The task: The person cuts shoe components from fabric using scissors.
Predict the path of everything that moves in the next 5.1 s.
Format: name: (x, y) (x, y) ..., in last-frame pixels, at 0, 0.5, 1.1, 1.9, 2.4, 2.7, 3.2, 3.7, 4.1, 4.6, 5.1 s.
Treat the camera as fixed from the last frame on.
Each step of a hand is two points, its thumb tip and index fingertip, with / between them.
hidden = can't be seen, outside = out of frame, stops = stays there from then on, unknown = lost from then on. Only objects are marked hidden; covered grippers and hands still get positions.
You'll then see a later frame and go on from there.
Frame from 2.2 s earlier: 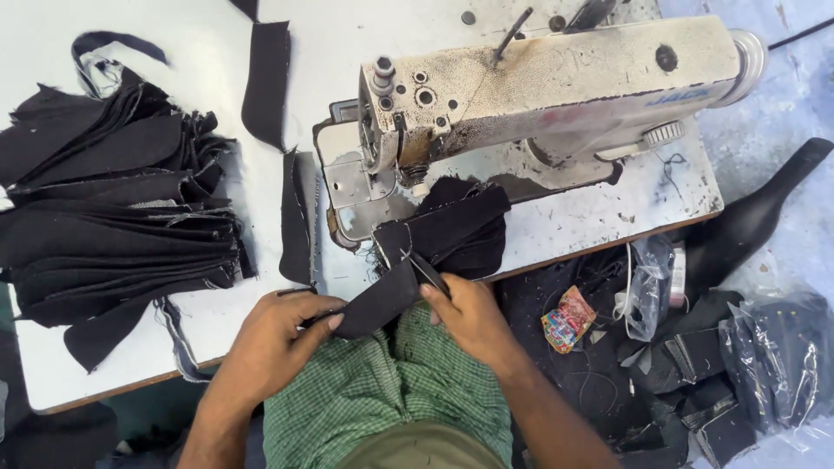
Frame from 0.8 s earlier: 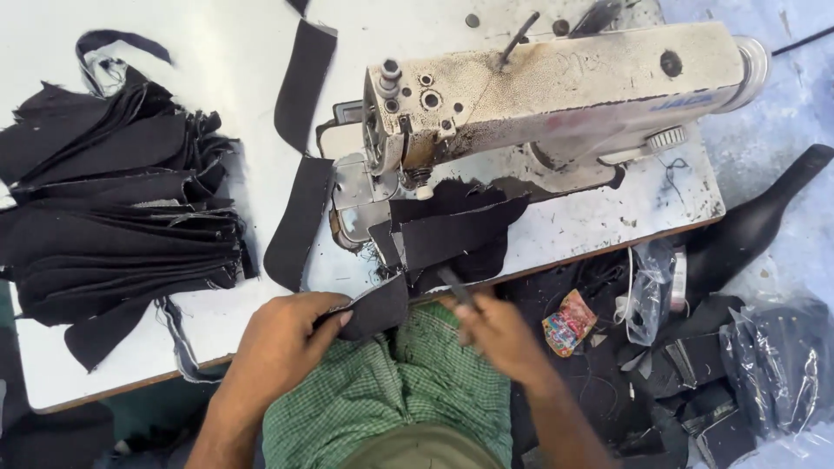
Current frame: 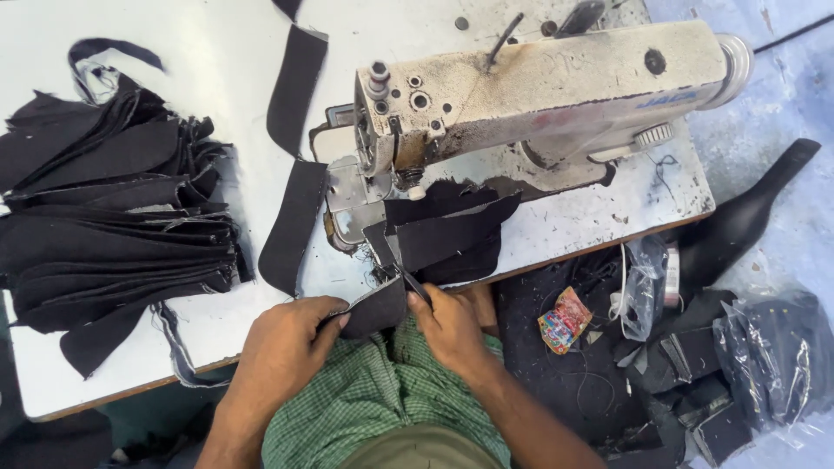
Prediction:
black-handled metal scissors: (414, 287) (416, 274) (596, 251) (542, 214) (425, 288) (415, 277) (454, 339) (585, 222) (534, 273) (419, 291) (425, 289)
chain of stitched black fabric pieces: (292, 232) (293, 234) (324, 274) (303, 211) (308, 207) (306, 207) (328, 217) (304, 261) (306, 201) (304, 204) (298, 200)
left hand: (344, 321)/(343, 309) (339, 328)/(339, 316) (333, 342)/(330, 335) (363, 299)/(356, 293) (363, 309)/(360, 297) (361, 310)/(358, 297) (387, 343)/(378, 339) (346, 321)/(345, 309) (349, 308)/(348, 294) (353, 315)/(351, 301) (348, 328)/(349, 315)
right hand: (412, 295)/(415, 308) (410, 285)/(417, 302) (551, 251)/(559, 267) (524, 213)/(524, 217) (422, 305)/(416, 310) (410, 288)/(412, 302) (427, 372)/(432, 334) (535, 228)/(548, 218) (539, 263)/(516, 266) (420, 309)/(421, 319) (417, 305)/(426, 315)

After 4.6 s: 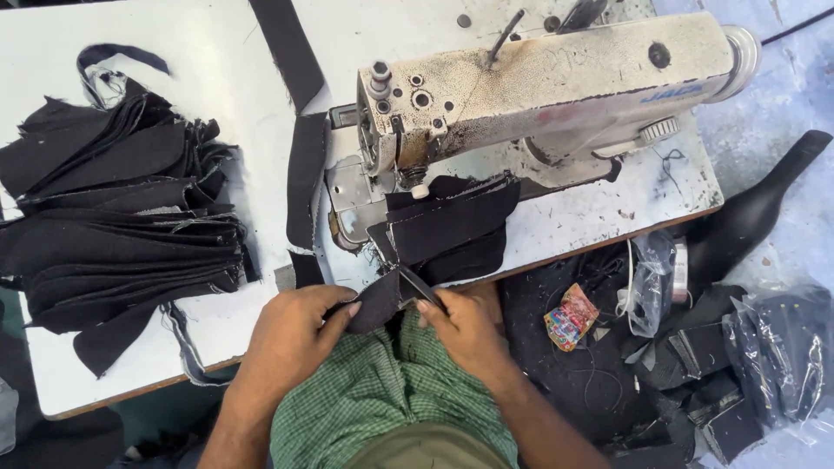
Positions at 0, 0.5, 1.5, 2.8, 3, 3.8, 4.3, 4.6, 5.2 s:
black-handled metal scissors: (421, 287) (426, 285) (468, 267) (567, 184) (509, 251) (432, 312) (579, 200) (531, 240) (408, 273)
chain of stitched black fabric pieces: (304, 202) (298, 198) (295, 194) (271, 200) (272, 200) (275, 199) (277, 205) (278, 191) (272, 196)
left hand: (355, 311)/(352, 298) (349, 324)/(351, 312) (360, 294)/(357, 287) (349, 282)/(347, 266) (347, 287)/(345, 268) (362, 327)/(363, 321) (345, 318)/(344, 308) (353, 295)/(353, 284) (351, 303)/(350, 292)
right hand: (422, 305)/(423, 315) (419, 301)/(429, 310) (478, 290)/(469, 298) (547, 192)/(543, 197) (511, 259)/(495, 263) (408, 318)/(409, 314) (535, 205)/(553, 213) (526, 244)/(512, 248) (406, 290)/(416, 305)

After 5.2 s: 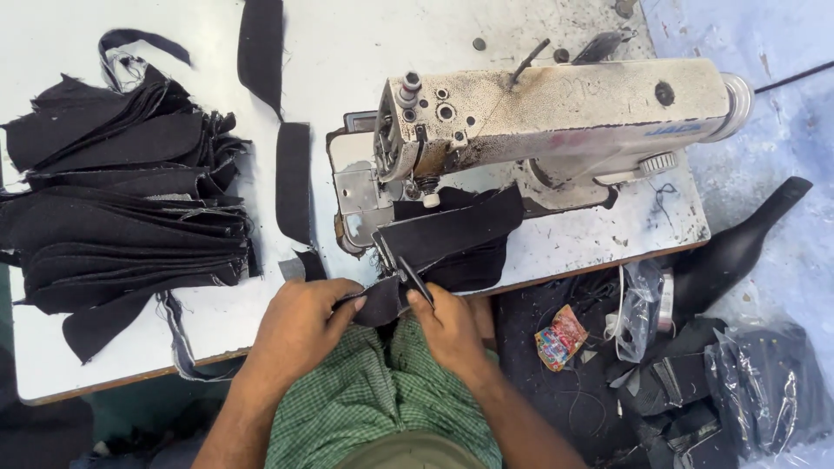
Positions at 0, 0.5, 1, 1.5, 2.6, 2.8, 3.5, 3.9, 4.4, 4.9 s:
black-handled metal scissors: (414, 280) (556, 348) (557, 217) (423, 278) (453, 333) (551, 338) (496, 347) (434, 288) (425, 283) (425, 281)
chain of stitched black fabric pieces: (293, 193) (299, 235) (280, 208) (284, 210) (310, 194) (285, 214) (283, 208) (277, 199) (270, 199) (269, 201)
left hand: (362, 305)/(360, 294) (347, 341)/(341, 320) (373, 292)/(366, 256) (371, 293)/(350, 272) (426, 330)/(388, 335) (378, 372)/(345, 337) (347, 301)/(345, 281) (345, 311)/(350, 287) (341, 312)/(349, 290) (344, 313)/(349, 296)
right hand: (411, 296)/(419, 312) (506, 348)/(509, 345) (543, 229)/(536, 235) (418, 291)/(419, 310) (416, 350)/(428, 344) (506, 340)/(508, 323) (521, 295)/(495, 290) (438, 306)/(427, 303) (421, 299)/(415, 298) (418, 293)/(411, 295)

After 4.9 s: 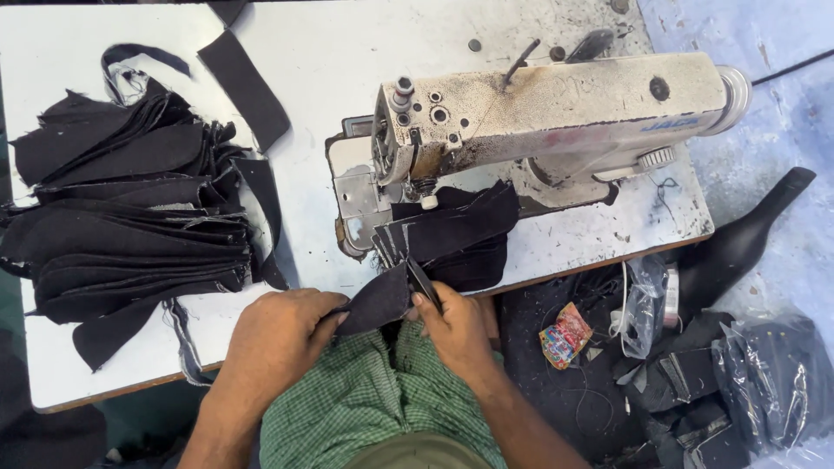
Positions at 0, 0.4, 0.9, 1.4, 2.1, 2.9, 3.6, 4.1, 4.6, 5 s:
black-handled metal scissors: (424, 284) (417, 280) (417, 283) (434, 298) (545, 200) (429, 299) (431, 314) (406, 428) stops
chain of stitched black fabric pieces: (266, 208) (268, 206) (259, 208) (272, 211) (304, 202) (312, 196) (302, 212) (314, 245) stops
small stack of black fabric pieces: (450, 240) (450, 240) (450, 240) (450, 240) (450, 240) (450, 240) (450, 240) (450, 236) (451, 236) (460, 277)
left hand: (342, 318)/(347, 301) (342, 318)/(344, 304) (349, 330)/(349, 319) (337, 342)/(342, 327) (360, 306)/(359, 298) (369, 298)/(367, 284) (364, 332)/(365, 323) (450, 304)/(471, 219) (450, 316)/(460, 215) (439, 294)/(472, 252)
right hand: (416, 296)/(410, 299) (412, 288)/(420, 303) (414, 291)/(417, 301) (428, 313)/(425, 318) (506, 215)/(522, 218) (427, 311)/(425, 318) (408, 333)/(415, 322) (391, 447)/(408, 432) (394, 448)/(410, 434) (398, 448)/(410, 433)

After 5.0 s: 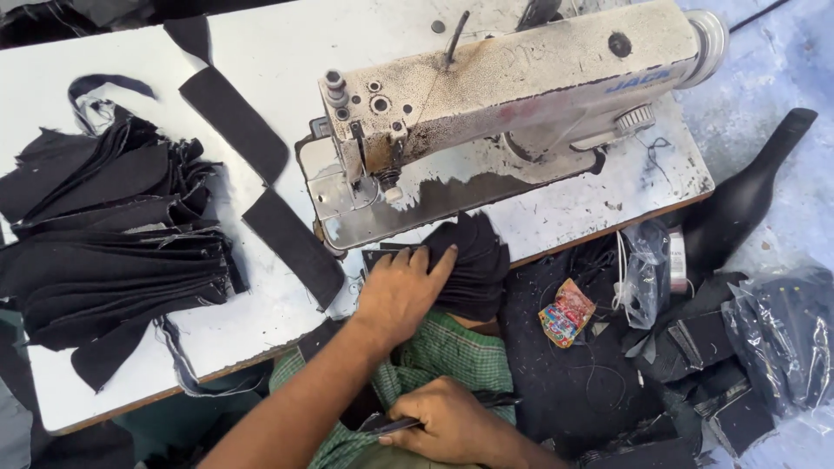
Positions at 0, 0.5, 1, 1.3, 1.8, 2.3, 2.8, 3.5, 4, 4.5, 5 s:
black-handled metal scissors: (399, 425) (405, 400) (397, 387) (399, 378) (419, 353) (525, 306) (535, 287) (417, 318) (421, 303) (555, 283) (452, 307)
chain of stitched black fabric pieces: (294, 249) (294, 241) (297, 237) (299, 235) (288, 231) (304, 246) (285, 231) (279, 237) (289, 236) (282, 282) (273, 227)
small stack of black fabric pieces: (443, 267) (467, 277) (110, 145) (140, 170) (127, 189) (117, 208) stops
left hand: (420, 287)/(448, 241) (417, 305)/(439, 240) (37, 214)/outside (87, 234)/(84, 144) (164, 244)/(76, 170) (357, 386)/(349, 342) (362, 309)/(354, 310) (350, 318)/(349, 307) (353, 332)/(352, 323) (334, 361)/(334, 341) (350, 313)/(350, 302)
right hand: (386, 443)/(399, 428) (390, 418)/(411, 407) (386, 401)/(403, 394) (391, 394)/(409, 386) (403, 371)/(419, 368) (488, 327)/(482, 312) (551, 237)/(537, 234) (418, 332)/(420, 342) (409, 311)/(419, 306) (523, 286)/(530, 290) (456, 320)/(457, 332)

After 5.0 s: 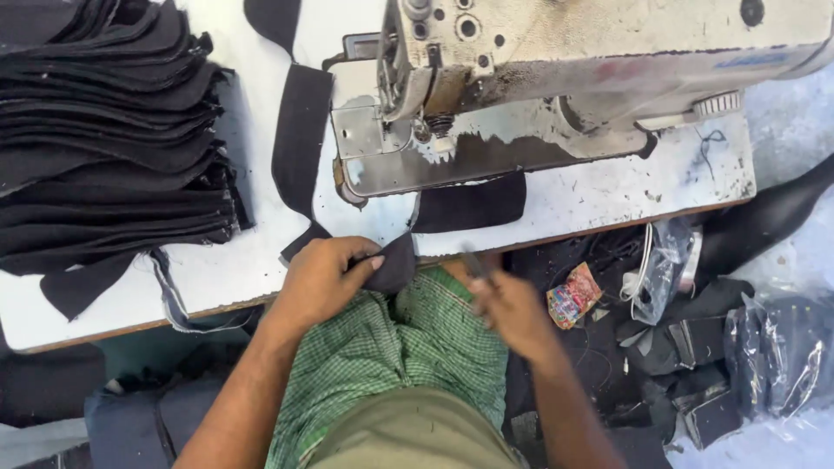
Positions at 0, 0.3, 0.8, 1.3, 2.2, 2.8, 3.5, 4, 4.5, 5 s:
black-handled metal scissors: (476, 268) (428, 257) (443, 277) (591, 220) (417, 243) (526, 302) (437, 215) (436, 250) (436, 244) (603, 263)
chain of stitched black fabric pieces: (300, 150) (297, 146) (299, 148) (312, 219) (321, 170) (339, 189) (252, 129) (268, 130) (275, 129) (299, 222)
left hand: (377, 263)/(376, 250) (376, 267)/(375, 255) (380, 279)/(382, 268) (362, 287)/(353, 275) (379, 259)/(384, 268) (371, 322)/(367, 313) (379, 232)/(365, 232) (363, 249)/(361, 242) (367, 265)/(364, 261) (328, 317)/(324, 307)
right hand: (479, 284)/(475, 295) (421, 270)/(425, 279) (428, 288)/(435, 279) (559, 223)/(574, 238) (415, 256)/(423, 266) (497, 307)/(503, 310) (425, 232)/(445, 195) (437, 266)/(439, 280) (428, 254)/(436, 259) (557, 261)/(561, 262)

